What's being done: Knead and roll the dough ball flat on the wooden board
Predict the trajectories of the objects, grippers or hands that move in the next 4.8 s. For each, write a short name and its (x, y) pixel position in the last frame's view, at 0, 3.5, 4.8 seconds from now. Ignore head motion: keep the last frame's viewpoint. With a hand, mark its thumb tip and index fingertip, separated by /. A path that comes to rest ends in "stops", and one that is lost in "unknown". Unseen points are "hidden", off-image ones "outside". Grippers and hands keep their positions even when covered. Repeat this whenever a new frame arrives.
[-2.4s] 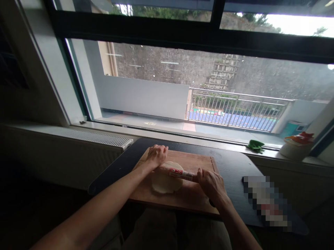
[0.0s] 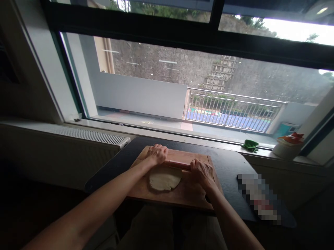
wooden rolling pin with red and white label: (173, 164) (170, 175) (163, 179)
right hand: (195, 161)/(195, 166) (187, 193)/(182, 181) (177, 203)/(173, 188)

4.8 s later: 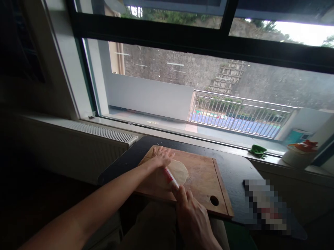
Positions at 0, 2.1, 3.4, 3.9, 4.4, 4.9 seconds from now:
wooden rolling pin with red and white label: (171, 178) (173, 178) (170, 180) (166, 182) (172, 179) (166, 183)
right hand: (183, 202)/(180, 187) (184, 204)/(180, 189) (177, 208)/(175, 189) (177, 206)/(174, 192) (180, 203)/(177, 194) (179, 204)/(176, 193)

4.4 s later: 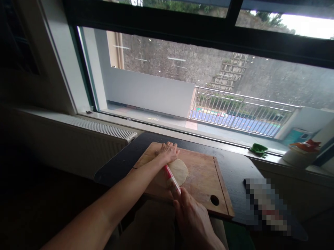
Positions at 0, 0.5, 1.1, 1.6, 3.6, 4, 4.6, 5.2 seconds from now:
wooden rolling pin with red and white label: (171, 178) (165, 181) (171, 178) (171, 179) (170, 171) (169, 171) (170, 175) (170, 170)
left hand: (179, 150)/(175, 150) (168, 154)/(165, 152) (177, 150)/(172, 150) (172, 150)/(168, 152) unknown
right hand: (179, 203)/(176, 193) (178, 204)/(175, 192) (179, 202)/(177, 193) (181, 198)/(181, 194) (190, 163)/(192, 160) (190, 163)/(191, 164) (190, 171)/(190, 172) unknown

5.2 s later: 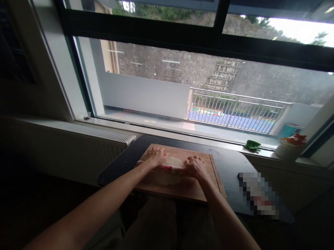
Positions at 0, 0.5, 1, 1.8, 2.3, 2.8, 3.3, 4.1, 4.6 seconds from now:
left hand: (168, 154)/(163, 155) (167, 162)/(163, 160) (169, 155)/(163, 152) (165, 161)/(162, 157) (165, 163)/(164, 159) (165, 157)/(162, 153) (165, 154)/(163, 152) (170, 161)/(167, 160) (169, 157)/(166, 155)

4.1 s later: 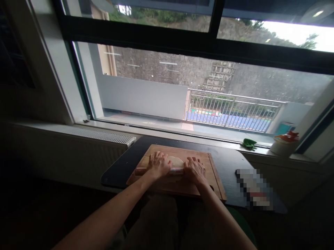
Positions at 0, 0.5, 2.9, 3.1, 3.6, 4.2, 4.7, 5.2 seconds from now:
left hand: (171, 160)/(168, 159) (170, 156)/(166, 154) (171, 153)/(168, 153) (170, 151)/(168, 151) (171, 156)/(167, 155) (170, 154)/(168, 154) (170, 153)/(168, 152) (171, 156)/(168, 157)
right hand: (187, 161)/(187, 160) (185, 155)/(186, 155) (186, 157)/(187, 158) (185, 155)/(186, 155) (187, 159)/(187, 162) (187, 157)/(187, 160) (186, 156)/(187, 158) (187, 161)/(187, 164)

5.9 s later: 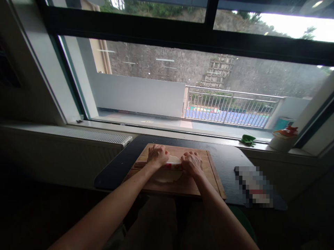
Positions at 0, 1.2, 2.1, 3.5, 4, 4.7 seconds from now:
left hand: (167, 151)/(165, 153) (170, 148)/(169, 147) (171, 156)/(168, 154) (169, 155)/(165, 153) (170, 148)/(168, 147) (172, 158)/(169, 155)
right hand: (184, 156)/(185, 159) (184, 154)/(185, 151) (185, 158)/(185, 157) (183, 161)/(184, 163) (183, 151)/(184, 151) (184, 159)/(184, 157)

